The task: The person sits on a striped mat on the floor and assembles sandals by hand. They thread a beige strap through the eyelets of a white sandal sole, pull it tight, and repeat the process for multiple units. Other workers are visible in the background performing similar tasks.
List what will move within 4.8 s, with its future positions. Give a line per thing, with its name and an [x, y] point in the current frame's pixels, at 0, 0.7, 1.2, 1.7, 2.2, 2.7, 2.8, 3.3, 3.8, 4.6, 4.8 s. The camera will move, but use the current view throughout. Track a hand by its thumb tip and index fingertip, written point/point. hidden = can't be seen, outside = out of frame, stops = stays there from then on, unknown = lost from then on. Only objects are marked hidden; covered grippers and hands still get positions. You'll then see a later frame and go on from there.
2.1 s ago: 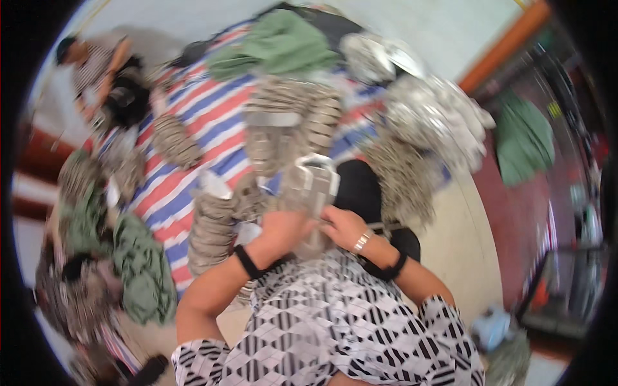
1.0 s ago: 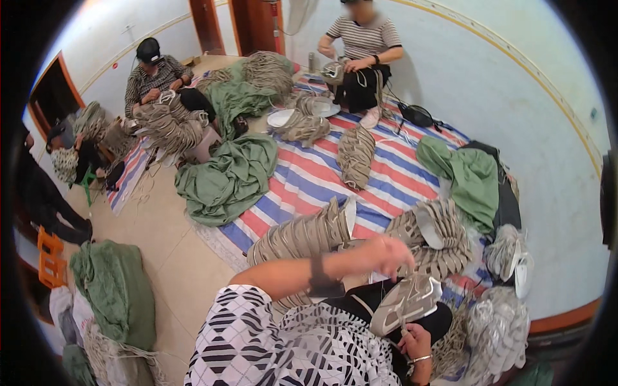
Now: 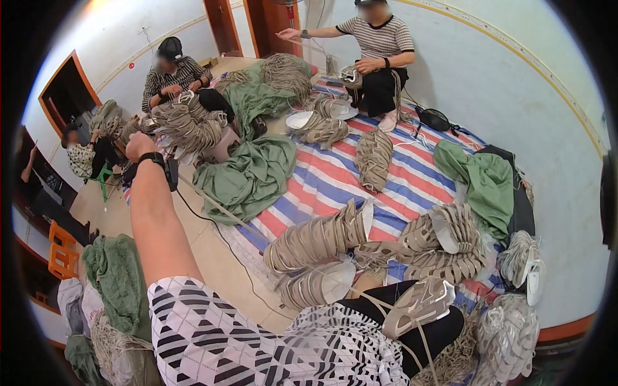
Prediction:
beige flat shoelace: [398, 311] [400, 311] [394, 306] [399, 306] [445, 338] [473, 348] [474, 346] [479, 335] [435, 326] [422, 325] [432, 327]
left hand: [140, 131]/[140, 140] [171, 113]/[172, 114] [160, 121]/[158, 124] [227, 99]/[232, 96] [435, 363]/[438, 366] outside [427, 381]/[407, 380] outside [406, 357]/[403, 361] [420, 310]/[418, 311] [423, 310]/[420, 311]
right hand: [488, 349]/[483, 346] [435, 323]/[437, 317] [427, 320]/[430, 312] outside [465, 292]/[463, 292] [529, 275]/[531, 273] [565, 307]/[568, 305] [566, 307]/[564, 305] [449, 329]/[448, 329] [450, 302]/[449, 304] [486, 290]/[485, 290]

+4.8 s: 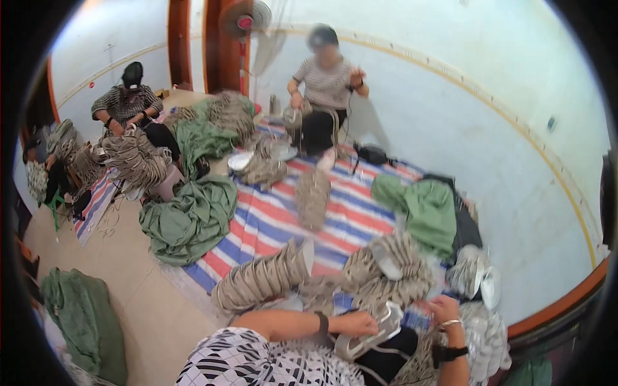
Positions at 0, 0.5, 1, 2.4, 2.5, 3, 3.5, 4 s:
beige flat shoelace: [386, 347] [385, 346] [372, 343] [377, 354] [376, 356] [366, 350] [362, 351] [365, 359]
left hand: [374, 334]/[372, 335] [379, 333]/[379, 334] [375, 332]/[377, 334] [376, 346]/[373, 343] [374, 344]/[370, 343] [369, 341]/[365, 342] [368, 345]/[365, 344] [376, 350]/[375, 345]
right hand: [434, 306]/[433, 306] [449, 342]/[450, 341] [382, 339]/[383, 339] [389, 345]/[389, 345] [387, 349]/[386, 349] [371, 355]/[371, 357] [367, 352]/[365, 356] [375, 348]/[374, 354]

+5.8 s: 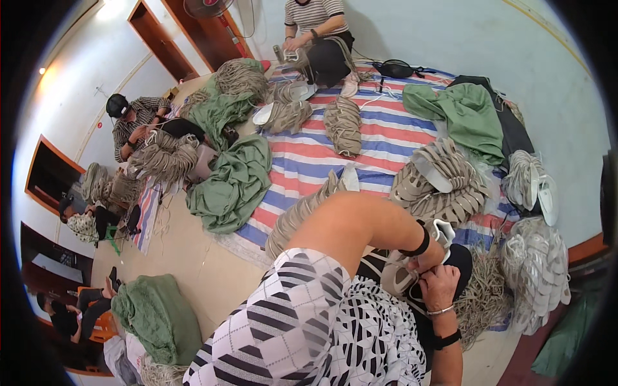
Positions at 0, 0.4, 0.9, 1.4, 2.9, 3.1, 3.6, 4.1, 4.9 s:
beige shoe upper with white collar: [410, 262] [412, 262] [417, 256] [421, 260] [416, 249] [417, 243] [419, 244] [411, 253] [426, 263]
beige flat shoelace: [411, 283] [413, 282] [420, 279] [435, 304] [444, 298] [437, 290] [440, 289] [399, 248] [437, 257]
left hand: [418, 271]/[419, 267] [409, 272]/[413, 269] [441, 234]/[438, 234] [421, 243]/[428, 238] [399, 255]/[394, 254] [397, 255]/[392, 250] [398, 250]/[406, 243] [398, 248]/[402, 243] [460, 229]/[462, 233]
right hand: [424, 281]/[427, 278] [425, 283]/[426, 278] [433, 274]/[437, 265] [521, 364]/[520, 361] [416, 252]/[410, 267] [394, 261]/[398, 261] [404, 260]/[404, 257] [423, 238]/[426, 238] [480, 232]/[466, 232]

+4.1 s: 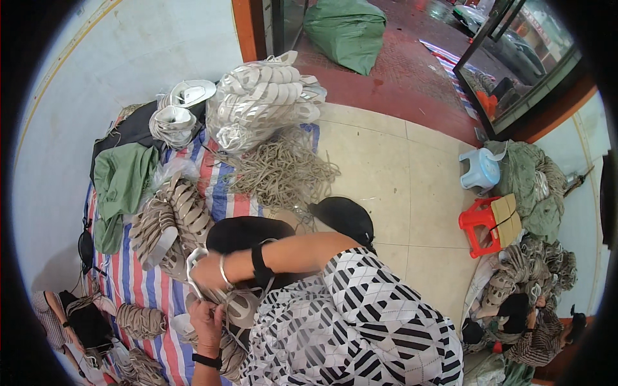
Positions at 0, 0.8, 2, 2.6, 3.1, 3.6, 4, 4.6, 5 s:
beige shoe upper with white collar: [224, 289] [218, 299] [219, 296] [227, 295] [224, 302] [213, 295] stops
beige flat shoelace: [220, 307] [209, 287] hidden [235, 201] [267, 282] [222, 283] [229, 293] [230, 293] [232, 288]
left hand: [219, 308]/[212, 307] [179, 267]/[183, 260] [217, 306]/[213, 284] [217, 284]/[227, 285] [223, 283]/[227, 280] [230, 302]/[218, 299] [216, 304]/[218, 303] [229, 305]/[221, 303] [232, 301]/[226, 296]
right hand: [207, 282]/[206, 277] [177, 244]/[183, 254] unknown

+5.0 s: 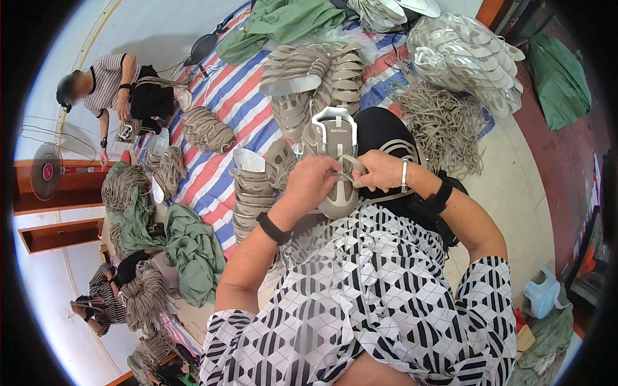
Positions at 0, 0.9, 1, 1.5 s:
beige flat shoelace: [348, 169] [343, 150] [342, 153] [336, 165]
left hand: [335, 179]/[336, 170] [333, 191]/[322, 169] [333, 192]/[322, 171] [320, 184]/[326, 176]
right hand: [356, 185]/[362, 183] [339, 117]/[342, 130] [346, 128]/[352, 137] [341, 152]/[347, 160]

